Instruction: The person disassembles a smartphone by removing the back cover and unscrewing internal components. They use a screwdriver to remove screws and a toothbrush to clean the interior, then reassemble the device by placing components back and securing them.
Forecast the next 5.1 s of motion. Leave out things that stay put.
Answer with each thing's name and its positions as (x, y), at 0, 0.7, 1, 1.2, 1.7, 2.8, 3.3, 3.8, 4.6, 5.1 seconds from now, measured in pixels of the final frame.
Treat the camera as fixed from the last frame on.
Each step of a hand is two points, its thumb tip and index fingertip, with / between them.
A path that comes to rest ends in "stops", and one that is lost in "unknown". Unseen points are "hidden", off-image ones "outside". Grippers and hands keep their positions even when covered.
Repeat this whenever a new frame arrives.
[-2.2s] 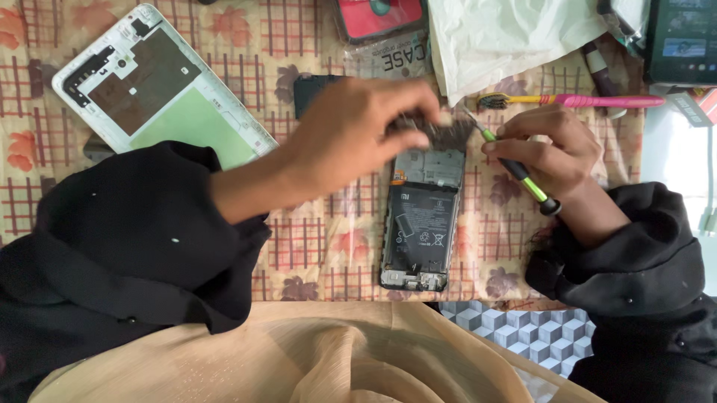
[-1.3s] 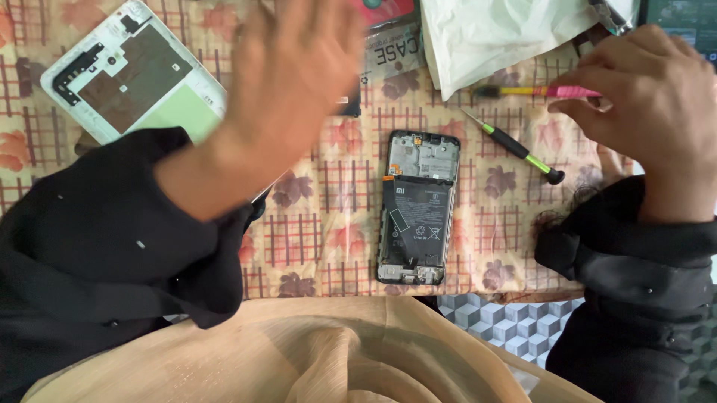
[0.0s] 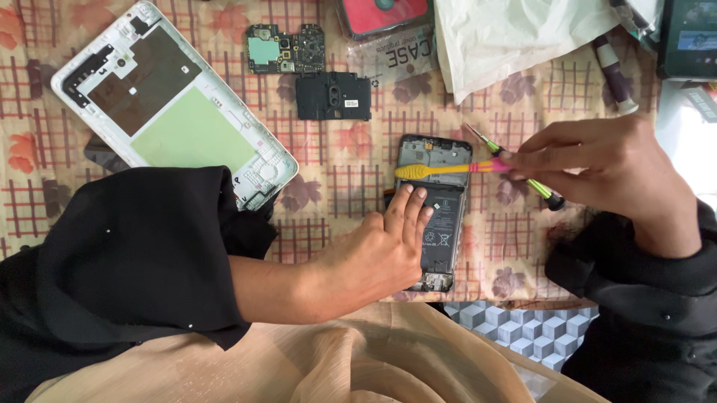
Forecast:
yellow and pink toothbrush: (500, 166) (508, 143) (512, 164) (513, 163) (513, 167) (540, 139) (547, 135) (514, 140) (514, 136) (488, 163)
left hand: (388, 231)/(418, 204) (385, 231)/(416, 201) (384, 229)/(417, 201) (387, 230)/(418, 200) (387, 230)/(417, 201) (387, 230)/(416, 204) (383, 229)/(416, 202) (381, 233)/(413, 205) (381, 239)/(412, 206) (350, 227)/(410, 201)
right hand: (524, 168)/(514, 157) (533, 153)/(526, 147) (534, 154)/(529, 150) (535, 164)/(529, 154) (540, 164)/(537, 153) (565, 137)/(561, 131) (570, 138)/(564, 132) (542, 147)/(535, 136) (528, 144)/(524, 141) (514, 161)/(516, 158)

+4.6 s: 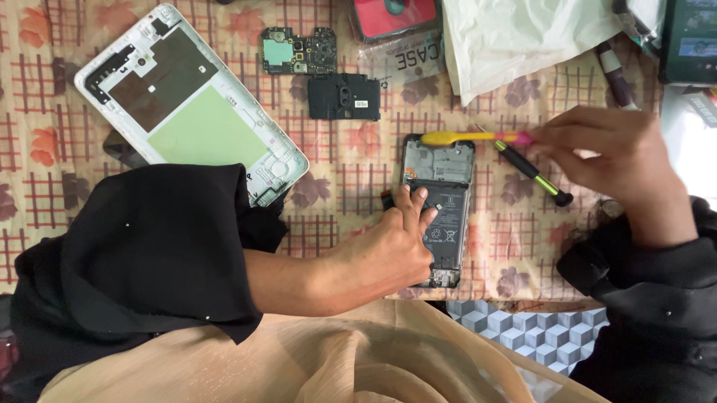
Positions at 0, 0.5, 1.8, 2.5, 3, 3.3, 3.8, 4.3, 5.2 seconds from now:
phone circuit board: (299, 52) (299, 52) (299, 52) (299, 52) (299, 52) (299, 52) (296, 53) (448, 128) (441, 153)
green and black screwdriver: (523, 165) (523, 165) (523, 165) (523, 165) (523, 165) (523, 165) (513, 157) (536, 134) (578, 111)
yellow and pink toothbrush: (522, 138) (497, 164) (536, 166) (541, 144) (573, 125) (557, 116) (532, 107) stops
left hand: (387, 238)/(418, 206) (356, 226)/(417, 201) (344, 225)/(415, 199) (352, 224)/(415, 197) (387, 230)/(423, 191) (321, 111)/(342, 73) (298, 67)/(284, 30) (424, 156)/(437, 104) (427, 176)/(435, 132)
right hand: (535, 146)/(532, 143) (521, 163)/(524, 160) (556, 155)/(553, 149) (554, 158)/(552, 145) (589, 132)/(589, 114) (555, 110)/(573, 98) (502, 158)/(501, 134) (549, 129)/(539, 116) (537, 128)/(564, 84)

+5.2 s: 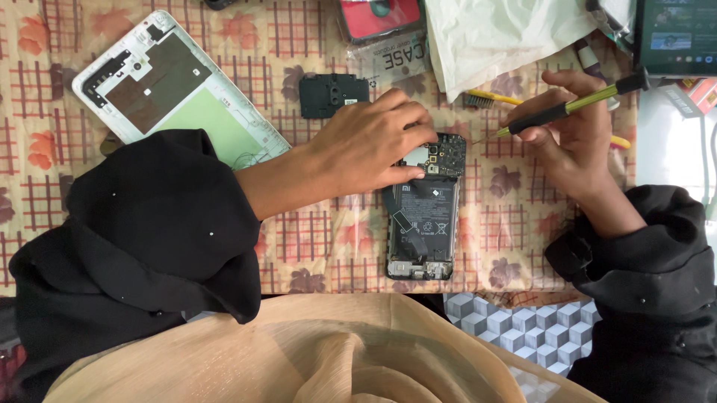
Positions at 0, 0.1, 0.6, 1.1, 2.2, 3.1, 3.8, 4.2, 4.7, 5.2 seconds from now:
phone circuit board: (431, 154) (430, 154) (430, 157) (435, 156) (436, 154) (450, 142) (446, 151) stops
green and black screwdriver: (560, 111) (559, 111) (547, 130) (544, 81) (533, 139) (534, 149) (526, 150) (518, 153) (508, 159) (502, 153)
left hand: (418, 177)/(425, 134) (416, 176)/(422, 133) (415, 172)/(421, 131) (419, 170)/(423, 135) (410, 171)/(437, 145) (429, 165)/(429, 167) (422, 172)/(429, 171) (430, 178)/(435, 171) (428, 183)/(430, 173) (434, 169)/(435, 161)
right hand: (523, 128)/(547, 85) (522, 128)/(547, 86) (512, 138)/(519, 125) (513, 105)/(612, 39) (504, 157)/(605, 118) (502, 155)/(604, 143) (492, 169)/(583, 142) (487, 173)/(577, 143) (483, 175)/(565, 143) (489, 163)/(539, 133)

